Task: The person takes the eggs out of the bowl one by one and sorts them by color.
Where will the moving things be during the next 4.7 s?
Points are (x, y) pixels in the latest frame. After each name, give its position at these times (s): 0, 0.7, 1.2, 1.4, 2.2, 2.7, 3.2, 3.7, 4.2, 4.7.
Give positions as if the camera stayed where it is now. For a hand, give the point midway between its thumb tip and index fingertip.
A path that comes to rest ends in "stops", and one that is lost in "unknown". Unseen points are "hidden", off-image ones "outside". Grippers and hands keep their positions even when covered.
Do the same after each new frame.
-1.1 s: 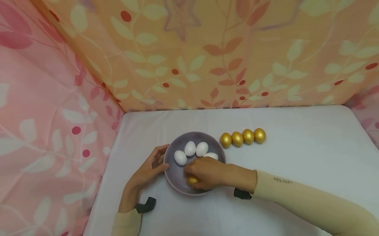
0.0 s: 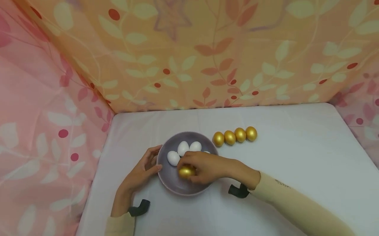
golden egg: (187, 172) (198, 157) (217, 151) (223, 145) (250, 134) (259, 132) (264, 132) stops
right hand: (183, 176) (196, 160) (215, 152) (222, 147) (248, 133) (260, 130) (264, 129) (263, 133) stops

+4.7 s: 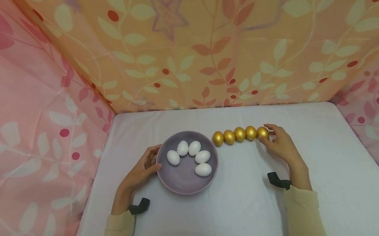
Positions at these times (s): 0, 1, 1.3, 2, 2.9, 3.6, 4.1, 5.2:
white egg: (194, 148) (194, 148) (194, 148) (192, 151) (183, 161) (202, 150) (223, 151) (229, 166)
right hand: (262, 132) (213, 144) (196, 150) (191, 155) (181, 165) (198, 152) (221, 151) (227, 167)

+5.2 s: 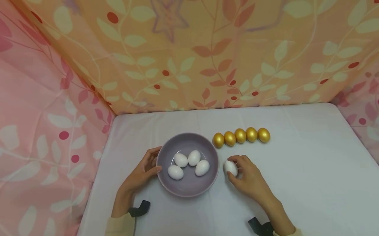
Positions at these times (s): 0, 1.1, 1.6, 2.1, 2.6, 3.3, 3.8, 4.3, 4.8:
white egg: (181, 160) (181, 160) (181, 160) (181, 160) (181, 160) (176, 159) (173, 160) (174, 159) (185, 155)
right hand: (228, 169) (226, 163) (221, 156) (199, 157) (178, 159) (176, 160) (173, 164) (174, 159) (182, 155)

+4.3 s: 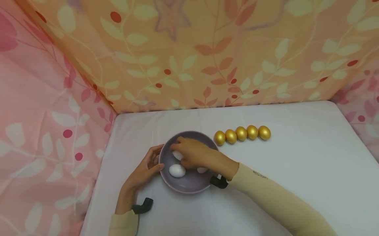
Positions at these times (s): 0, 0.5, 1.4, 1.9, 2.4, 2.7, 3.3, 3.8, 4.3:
white egg: (178, 155) (188, 151) (213, 149) (234, 149) (241, 157) (241, 162) stops
right hand: (176, 157) (184, 152) (212, 151) (233, 151) (239, 159) (240, 162) (236, 155) (217, 148) (198, 164)

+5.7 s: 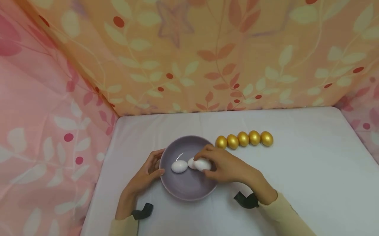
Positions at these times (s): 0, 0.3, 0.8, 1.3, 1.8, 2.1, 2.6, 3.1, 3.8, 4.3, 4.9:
white egg: (203, 164) (215, 156) (239, 156) (253, 164) (252, 166) (251, 165) (246, 164) stops
white egg: (192, 163) (192, 163) (192, 163) (192, 163) (192, 163) (192, 163) (192, 163) (192, 163) (192, 163) (187, 175) (186, 173)
right hand: (199, 168) (212, 158) (237, 156) (250, 163) (250, 164) (249, 163) (251, 152) (226, 147) (195, 164) (191, 174) (190, 176)

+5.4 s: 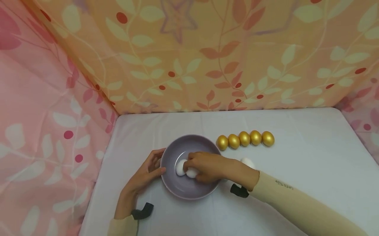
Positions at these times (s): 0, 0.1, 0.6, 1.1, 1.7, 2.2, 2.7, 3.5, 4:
white egg: (192, 172) (193, 171) (201, 165) (210, 158) (224, 156) (237, 156) (253, 155) (262, 159) (260, 161)
right hand: (191, 176) (191, 176) (198, 169) (207, 160) (222, 158) (237, 156) (252, 155) (261, 158) (258, 159)

